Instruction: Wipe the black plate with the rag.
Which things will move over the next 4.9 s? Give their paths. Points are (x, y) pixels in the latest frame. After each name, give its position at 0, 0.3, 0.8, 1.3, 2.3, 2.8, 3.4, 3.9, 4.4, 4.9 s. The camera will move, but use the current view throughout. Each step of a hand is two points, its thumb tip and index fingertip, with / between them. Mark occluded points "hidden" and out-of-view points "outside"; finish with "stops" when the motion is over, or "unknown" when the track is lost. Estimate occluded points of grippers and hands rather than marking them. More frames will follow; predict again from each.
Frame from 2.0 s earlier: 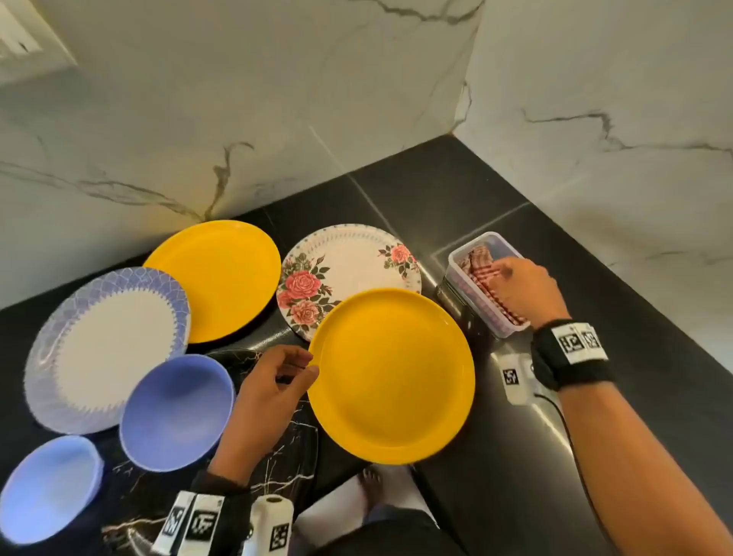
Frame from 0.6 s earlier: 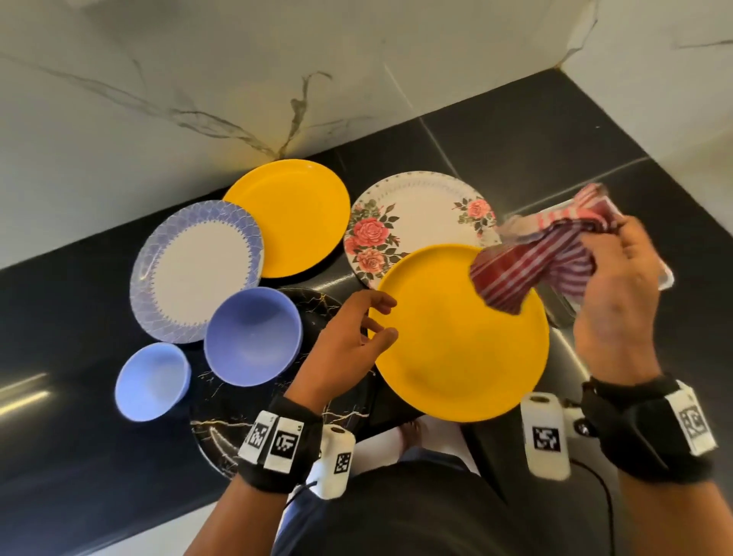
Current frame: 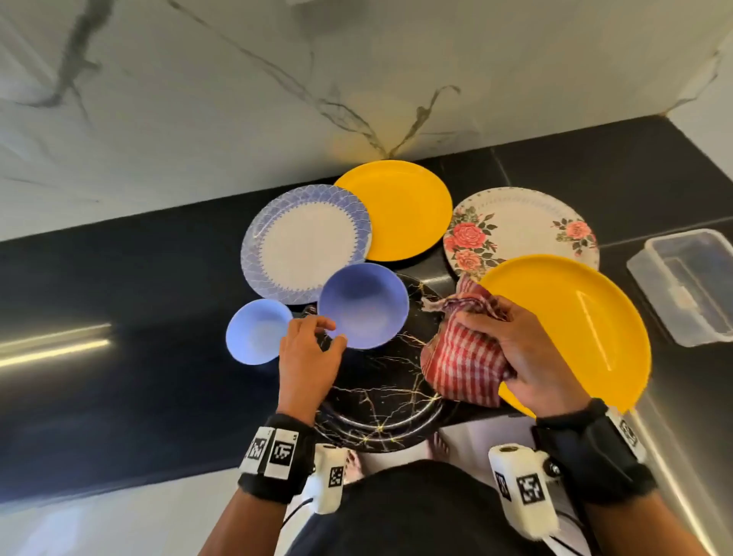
red checkered rag: (465, 347) (427, 364) (443, 372) (416, 339) (404, 359) (414, 362) (405, 321) (331, 326) (321, 315) (331, 280)
black plate with gold veins: (384, 373) (384, 373) (384, 373) (384, 373) (377, 360) (364, 361) (346, 330) (362, 314) (362, 314) (372, 321)
larger dark blue bowl: (363, 305) (363, 305) (356, 270) (295, 246) (257, 255) stops
left hand: (344, 337)/(335, 325) (338, 329)/(321, 303) (333, 296)/(337, 284) (287, 268)/(293, 271) (313, 388)/(294, 378) (302, 373)/(292, 359) (294, 302)/(284, 299) (271, 275)/(342, 283) (236, 290)/(311, 278) (290, 279)/(321, 277)
right hand: (455, 318)/(459, 307) (418, 333)/(427, 324) (435, 337)/(444, 327) (406, 310)/(411, 306) (396, 332)/(399, 326) (408, 331)/(414, 324) (418, 309)/(423, 294) (328, 391)/(322, 370) (312, 373)/(299, 316) (312, 310)/(311, 264)

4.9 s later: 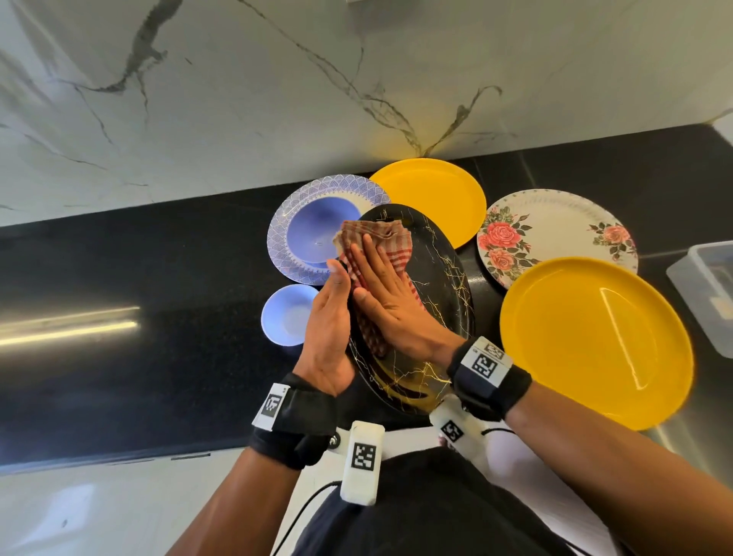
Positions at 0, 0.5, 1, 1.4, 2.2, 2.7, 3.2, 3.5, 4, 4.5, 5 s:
red checkered rag: (376, 264) (415, 259) (364, 289) (419, 266) (397, 301) (398, 314) (416, 327) (446, 302) (378, 357) (432, 335) (456, 346)
black plate with gold veins: (412, 307) (393, 318) (394, 311) (390, 310) (387, 309) (386, 304) (383, 308) (380, 306) (380, 306) (374, 309) (367, 307)
left hand: (340, 259)/(365, 262) (318, 273)/(352, 269) (312, 259)/(349, 264) (317, 266)/(349, 266) (308, 264)/(363, 268) (317, 245)/(354, 257) (306, 253)/(344, 255) (307, 248)/(342, 250) (305, 244)/(337, 249) (298, 254)/(333, 255) (280, 254)/(325, 258)
right hand: (356, 292)/(357, 247) (392, 269)/(396, 237) (345, 343)/(335, 294) (401, 278)/(403, 245) (389, 331)/(377, 296) (389, 348)/(377, 309) (406, 351)/(395, 318) (424, 316)/(425, 287) (378, 404)/(359, 357) (421, 356)/(416, 320) (464, 335)/(459, 313)

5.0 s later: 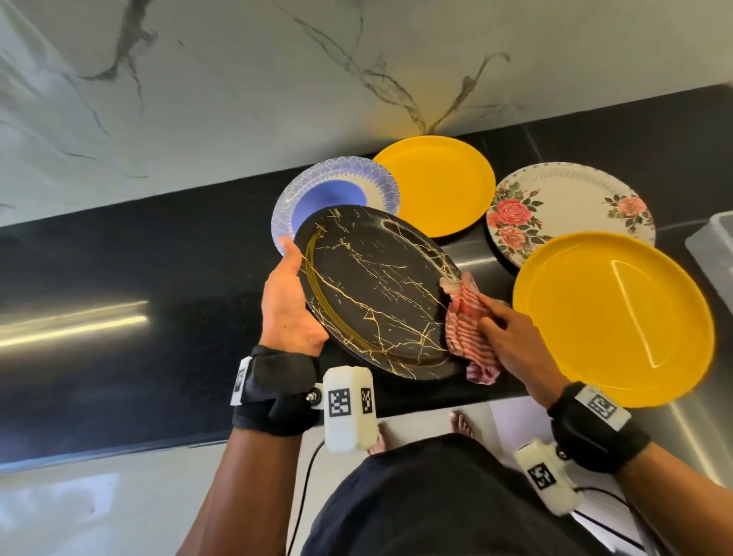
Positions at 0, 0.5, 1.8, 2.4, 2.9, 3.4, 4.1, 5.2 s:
red checkered rag: (470, 327) (510, 299) (454, 197) (518, 96) (392, 203) (428, 199) (436, 289) (391, 300)
black plate with gold veins: (380, 291) (364, 264) (414, 270) (404, 242) (396, 249) (402, 261) (398, 262) (382, 274)
left hand: (287, 241)/(333, 243) (255, 241)/(297, 236) (412, 273)/(416, 277) (382, 213)/(402, 216) (354, 198)/(391, 201) (365, 219)/(374, 262) (345, 224)/(370, 263) (303, 238)/(344, 238)
right hand: (477, 315)/(471, 294) (513, 291)/(511, 266) (461, 226)/(437, 185) (507, 119)/(525, 90) (378, 249)/(388, 187) (437, 191)/(440, 158) (434, 275)/(462, 242) (384, 354)/(367, 309)

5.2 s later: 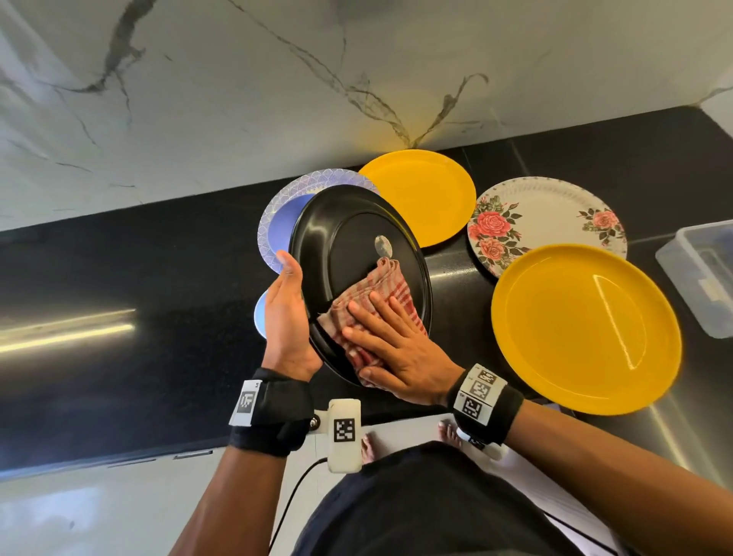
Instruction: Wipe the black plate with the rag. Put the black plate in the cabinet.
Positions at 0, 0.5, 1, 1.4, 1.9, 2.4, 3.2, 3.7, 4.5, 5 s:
red checkered rag: (369, 310) (366, 294) (385, 315) (415, 316) (412, 274) (376, 298) (455, 277) (426, 332) (437, 337) (445, 342)
black plate with gold veins: (360, 284) (368, 277) (364, 283) (360, 281) (367, 285) (371, 283) (367, 281) (351, 260) (354, 216) (398, 239)
left hand: (281, 249)/(324, 249) (292, 240)/(344, 256) (288, 242)/(324, 242) (286, 246)/(320, 243) (294, 248)/(329, 247) (295, 238)/(344, 256) (291, 237)/(333, 248) (274, 227)/(282, 286) (337, 219)/(344, 215) (404, 297)/(422, 260)
right hand: (361, 363)/(346, 318) (338, 342)/(328, 295) (374, 363)/(361, 321) (399, 326)/(405, 283) (395, 263)/(407, 232) (348, 344)/(334, 300) (452, 256)/(447, 227) (418, 295)/(410, 280) (428, 310)/(421, 288) (552, 171)/(511, 161)

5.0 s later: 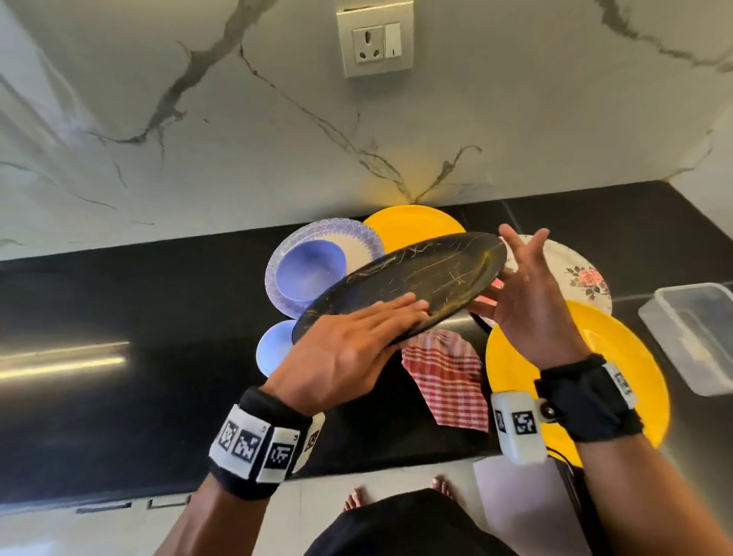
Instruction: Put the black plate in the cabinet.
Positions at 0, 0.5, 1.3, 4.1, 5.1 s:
black plate with gold veins: (401, 287) (407, 288) (427, 224) hidden hidden
left hand: (405, 339)/(423, 307) (385, 356)/(416, 338) (274, 285)/(310, 193) unknown
right hand: (535, 235)/(501, 224) (492, 297)/(500, 252) (497, 314)/(553, 278) unknown

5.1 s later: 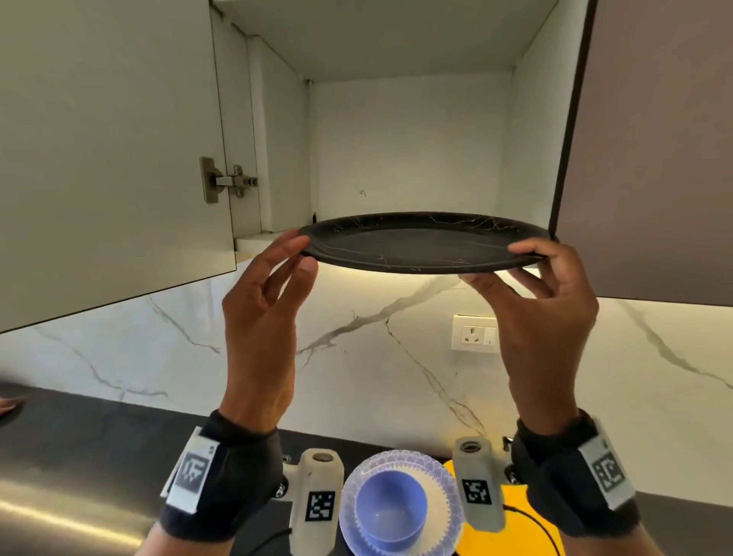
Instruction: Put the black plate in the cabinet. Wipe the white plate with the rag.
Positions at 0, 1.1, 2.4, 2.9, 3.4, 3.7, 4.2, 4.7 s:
larger dark blue bowl: (391, 508) (391, 508) (391, 508) (396, 503) (462, 509) (516, 520) (514, 526) (514, 526)
left hand: (308, 265)/(303, 238) (357, 231)/(363, 228) outside (405, 550)/(400, 518) (447, 554)/(457, 553) outside (451, 518)/(452, 503) (361, 511)/(348, 506)
right hand: (468, 270)/(513, 245) (432, 258)/(467, 221) outside outside outside outside outside outside

